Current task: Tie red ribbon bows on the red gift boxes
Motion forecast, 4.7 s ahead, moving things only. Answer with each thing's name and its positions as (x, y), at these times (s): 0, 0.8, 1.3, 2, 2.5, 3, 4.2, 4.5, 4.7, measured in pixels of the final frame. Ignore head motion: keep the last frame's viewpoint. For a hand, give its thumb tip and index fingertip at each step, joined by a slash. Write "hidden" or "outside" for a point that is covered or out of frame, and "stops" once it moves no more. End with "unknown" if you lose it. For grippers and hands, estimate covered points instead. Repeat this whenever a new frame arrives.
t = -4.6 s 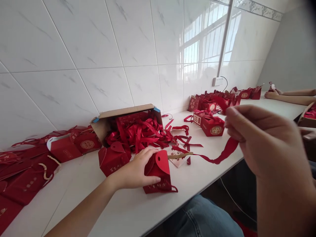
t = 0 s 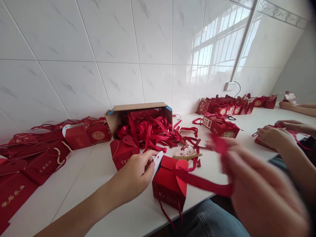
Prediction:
red gift box with cord handles: (170, 182) (167, 190) (174, 185) (173, 184) (176, 197) stops
red satin ribbon: (207, 185) (168, 200) (160, 168) (171, 167) (186, 162) (183, 164) (165, 151) stops
left hand: (159, 162)/(162, 159) (162, 162)/(164, 167) (132, 167)/(134, 168) (150, 170)/(159, 152) (165, 143)/(154, 155) (158, 141)/(142, 156) (171, 127)/(179, 128) stops
right hand: (205, 156)/(202, 174) (164, 167)/(168, 182) (194, 160)/(193, 162) (189, 157)/(188, 165) (205, 138)/(204, 137) (196, 130)/(198, 137) (192, 123)/(187, 123) (196, 118)/(192, 118) (196, 114)/(191, 116)

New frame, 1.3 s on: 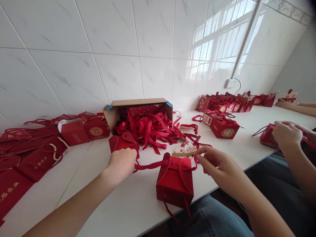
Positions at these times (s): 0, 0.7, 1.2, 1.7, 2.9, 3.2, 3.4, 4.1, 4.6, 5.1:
red gift box with cord handles: (175, 181) (175, 180) (181, 195) (181, 195) (181, 195) (181, 195) (181, 195) (188, 199) (182, 204) (182, 204)
red satin ribbon: (160, 164) (171, 163) (189, 159) (188, 161) (169, 147) (170, 148) (171, 148) (169, 152) (185, 128) (180, 143)
left hand: (131, 163)/(134, 164) (151, 166)/(159, 148) (168, 138)/(156, 152) (161, 136)/(143, 152) (177, 121)/(183, 122) (178, 121)/(185, 122) (178, 122)/(185, 124) (169, 112)/(173, 114) (188, 130)/(182, 128) (173, 127)/(170, 123)
right hand: (196, 156)/(194, 158) (191, 154)/(189, 161) (210, 133)/(208, 133) (203, 124)/(203, 132) (198, 117)/(193, 117) (204, 111)/(199, 112) (204, 108)/(198, 109) (210, 106)/(204, 110) (190, 128)/(183, 129) (191, 141)/(174, 142)

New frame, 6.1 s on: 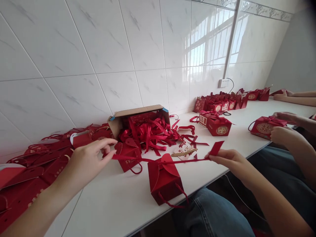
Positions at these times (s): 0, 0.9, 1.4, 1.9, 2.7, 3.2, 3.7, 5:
red gift box with cord handles: (165, 180) (168, 176) (164, 177) (168, 178) (171, 189) (171, 192) (169, 181) (160, 173)
red satin ribbon: (164, 162) (167, 168) (167, 167) (166, 168) (169, 172) (168, 177) (169, 171) (159, 159)
left hand: (115, 150)/(118, 145) (161, 169)/(152, 176) (157, 162)/(148, 173) (147, 177)/(145, 182) (160, 176)/(172, 178) (162, 177)/(168, 182) (153, 166)/(153, 172) (142, 151)/(147, 145)
right hand: (207, 155)/(204, 160) (173, 159)/(180, 165) (178, 163)/(187, 164) (184, 162)/(183, 170) (168, 179)/(170, 182) (167, 184)/(167, 186) (184, 171)/(189, 172) (175, 200)/(173, 152)

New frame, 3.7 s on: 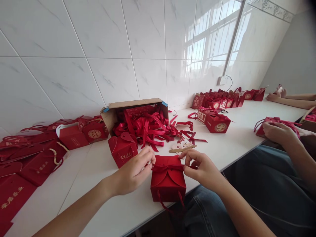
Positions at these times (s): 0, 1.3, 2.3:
red gift box with cord handles: (168, 179) (158, 170) (216, 129)
red satin ribbon: (167, 168) (157, 155) (218, 121)
left hand: (151, 163)/(151, 170) (139, 146)/(144, 140) (115, 136)/(120, 137)
right hand: (185, 168)/(190, 169) (176, 201)/(173, 149) (211, 135)/(234, 130)

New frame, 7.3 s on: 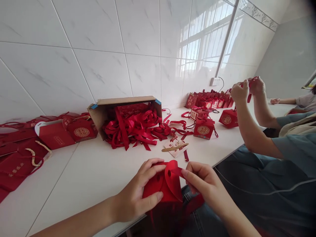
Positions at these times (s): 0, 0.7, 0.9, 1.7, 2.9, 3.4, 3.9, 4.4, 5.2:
red gift box with cord handles: (163, 188) (162, 192) (158, 196) (152, 182) (152, 182) (152, 184) (152, 183) (154, 182) (156, 179)
red satin ribbon: (192, 201) (183, 202) (174, 180) (176, 203) (148, 160) (148, 162) (149, 167) (147, 160) (158, 165)
left hand: (160, 194)/(167, 169) (159, 200)/(169, 172) (156, 185)/(166, 177) (144, 164)/(147, 164) (141, 164)/(143, 156) (144, 158)/(146, 161) (146, 158)/(145, 164) (142, 153)/(142, 160) (149, 161)/(148, 158)
right hand: (180, 168)/(190, 185) (169, 176)/(180, 192) (166, 180)/(177, 194) (161, 166)/(156, 158) (152, 159)/(155, 172) (153, 162)/(157, 173) (155, 161)/(160, 173) (152, 160)/(158, 172) (167, 170)/(176, 174)

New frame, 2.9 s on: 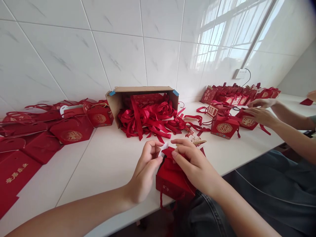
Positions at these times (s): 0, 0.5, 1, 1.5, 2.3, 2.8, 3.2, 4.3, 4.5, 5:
red gift box with cord handles: (174, 176) (173, 178) (174, 177) (175, 176) (177, 173) (173, 171) (172, 170) (179, 171) (180, 171) (184, 172)
red satin ribbon: (168, 153) (169, 154) (170, 160) (165, 152) (178, 159) (181, 159) (182, 163) (189, 150) (193, 150) (195, 148)
left hand: (161, 156)/(163, 147) (164, 149)/(165, 153) (167, 149)/(165, 156) (161, 144)/(160, 151) (169, 153)/(168, 150) (165, 142)/(157, 149) (161, 139)/(156, 146) (165, 129)/(167, 122) (170, 117)/(167, 122) (154, 110)/(148, 133)
right hand: (173, 152)/(176, 166) (173, 155)/(178, 167) (175, 154)/(182, 168) (173, 153)/(179, 166) (190, 166)/(197, 171) (192, 153)/(203, 161) (189, 185)/(196, 189) (217, 139)/(210, 141) (227, 124)/(216, 136) (227, 95)/(218, 100)

